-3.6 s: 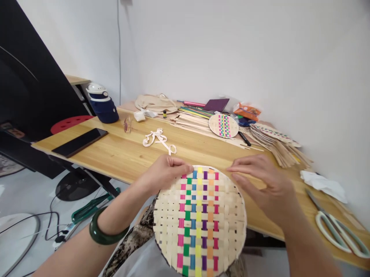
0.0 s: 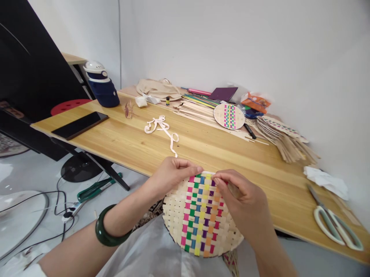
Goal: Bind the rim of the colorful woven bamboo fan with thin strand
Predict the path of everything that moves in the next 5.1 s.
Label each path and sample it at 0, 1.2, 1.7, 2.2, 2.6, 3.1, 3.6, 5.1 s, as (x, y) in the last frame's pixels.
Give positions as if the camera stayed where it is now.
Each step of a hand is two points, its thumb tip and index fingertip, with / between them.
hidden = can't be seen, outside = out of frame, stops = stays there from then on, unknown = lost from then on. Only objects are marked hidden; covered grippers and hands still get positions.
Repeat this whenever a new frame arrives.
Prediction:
colorful round woven bamboo fan: (201, 215) (202, 223) (201, 224) (196, 222) (188, 223) (189, 210) (201, 208) (206, 228)
sewing needle with thin thread: hidden (218, 174) (209, 177) hidden hidden hidden hidden hidden
left hand: (205, 169)/(203, 175) (202, 176)/(200, 179) (203, 176)/(201, 180) (203, 180)/(200, 183) (201, 182)/(200, 188) (201, 173)/(200, 178) (206, 180)/(205, 183) (205, 177)/(200, 179)
right hand: (217, 179)/(214, 183) (223, 179)/(217, 177) (215, 182)/(209, 181) (216, 182)/(209, 186) (209, 184)/(208, 198) (210, 176)/(209, 178) (212, 172)/(213, 185) (271, 171)/(272, 173)

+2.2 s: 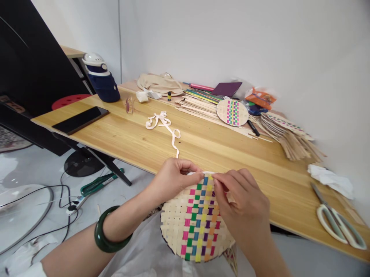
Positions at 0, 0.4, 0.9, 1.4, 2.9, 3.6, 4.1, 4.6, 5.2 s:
colorful round woven bamboo fan: (198, 219) (190, 219) (191, 206) (203, 205) (208, 225) (210, 236) (214, 236) (214, 239) (213, 239)
left hand: (205, 176)/(202, 180) (203, 179)/(202, 185) (203, 170)/(202, 174) (209, 177)/(207, 180) (208, 174)/(202, 175) (211, 179)/(212, 179) (213, 171)/(212, 181) (216, 179)/(207, 184) (212, 181)/(207, 184)
right hand: (219, 179)/(212, 183) (212, 181)/(210, 195) (213, 173)/(211, 175) (215, 169)/(216, 182) (275, 169)/(276, 171) (229, 193)/(225, 200) (230, 194)/(223, 198) (228, 195)/(222, 197) (229, 197)/(222, 197)

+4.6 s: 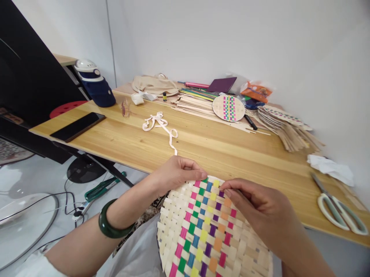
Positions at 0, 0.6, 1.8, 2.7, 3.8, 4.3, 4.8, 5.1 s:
colorful round woven bamboo fan: (212, 234) (212, 234) (216, 233) (219, 236) (204, 221) (192, 193) (199, 208) (198, 215)
cream binding ribbon: (165, 128) (165, 128) (165, 128) (166, 129) (164, 127) (155, 122) (158, 126) (159, 125)
sewing needle with thin thread: (220, 189) (220, 191) hidden hidden hidden hidden (223, 163) (206, 163)
left hand: (212, 176)/(205, 181) (209, 178)/(205, 181) (211, 181)/(209, 181) (215, 183)/(212, 183) (207, 167)/(199, 173) (188, 152)/(186, 159) (196, 161)/(192, 167) (199, 166)/(197, 169)
right hand: (225, 191)/(220, 192) (226, 193)/(220, 193) (216, 188)/(210, 183) (216, 181)/(212, 188) (210, 164)/(203, 167) unknown

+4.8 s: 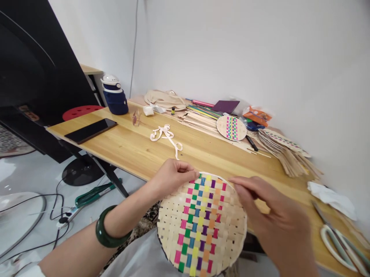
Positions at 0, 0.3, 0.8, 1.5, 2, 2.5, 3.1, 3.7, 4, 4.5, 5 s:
colorful round woven bamboo fan: (202, 225) (201, 232) (197, 225) (193, 220) (206, 228) (212, 236) (218, 240) (220, 244) stops
sewing needle with thin thread: (228, 181) (212, 179) hidden hidden (213, 188) hidden hidden hidden hidden hidden hidden
left hand: (202, 176)/(197, 181) (204, 181)/(202, 184) (205, 181)/(204, 188) (205, 184)/(208, 190) (213, 196)/(213, 200) (212, 191)/(208, 195) (212, 191)/(207, 196) (213, 195)/(211, 199) (213, 195)/(210, 200) (215, 197)/(214, 199) (216, 197)/(211, 201)
right hand: (235, 191)/(227, 186) (219, 186)/(213, 186) (218, 187)/(213, 189) (216, 186)/(216, 195) (216, 189)/(215, 200) (254, 166)/(256, 168) (265, 189)/(266, 189) (222, 208)/(216, 198) (221, 208)/(215, 199) (221, 205)/(216, 203) (221, 203)/(218, 200)

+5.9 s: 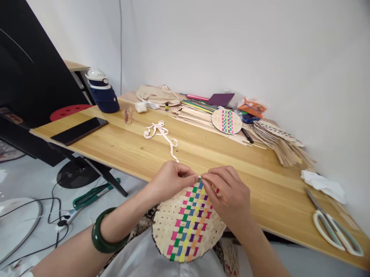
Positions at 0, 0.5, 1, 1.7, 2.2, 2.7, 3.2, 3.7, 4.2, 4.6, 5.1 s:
colorful round woven bamboo fan: (190, 222) (187, 218) (188, 220) (185, 224) (184, 226) (185, 220) (192, 223) (198, 229) (201, 225) (203, 227) (204, 231)
sewing needle with thin thread: hidden hidden hidden hidden hidden hidden (224, 171) (205, 183) hidden hidden hidden
left hand: (199, 179)/(197, 187) (191, 177)/(189, 186) (194, 181)/(192, 189) (195, 182)/(194, 189) (191, 184)/(194, 193) (191, 187)/(195, 191) (197, 187)/(198, 193) (205, 193)/(205, 199) (199, 181)/(197, 186) (196, 179)/(193, 186) (205, 183)/(201, 190)

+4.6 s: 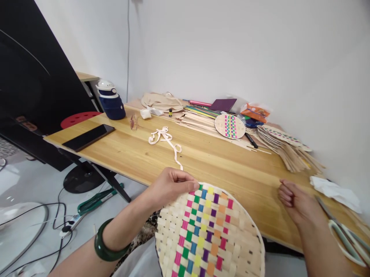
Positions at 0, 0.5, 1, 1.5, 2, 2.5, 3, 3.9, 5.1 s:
colorful round woven bamboo fan: (209, 235) (210, 239) (212, 246) (216, 248) (217, 247) (215, 248) (217, 251) (217, 250) (216, 248)
cream binding ribbon: (169, 142) (171, 143) (174, 145) (175, 144) (176, 144) (177, 144) stops
left hand: (201, 185)/(198, 192) (210, 190)/(206, 196) (216, 200)/(215, 201) (212, 193)/(214, 196) (212, 193)/(215, 194) (217, 197)/(212, 200) (216, 193)/(212, 206) (218, 190)/(219, 192) (212, 195)/(212, 200)
right hand: (278, 179)/(281, 183) (242, 180)/(239, 182) (220, 198)/(223, 205) (219, 201)/(222, 209) (220, 200)/(223, 208) (219, 199)/(222, 206) (219, 200)/(221, 208) (219, 199)/(221, 207) (218, 202)/(221, 210)

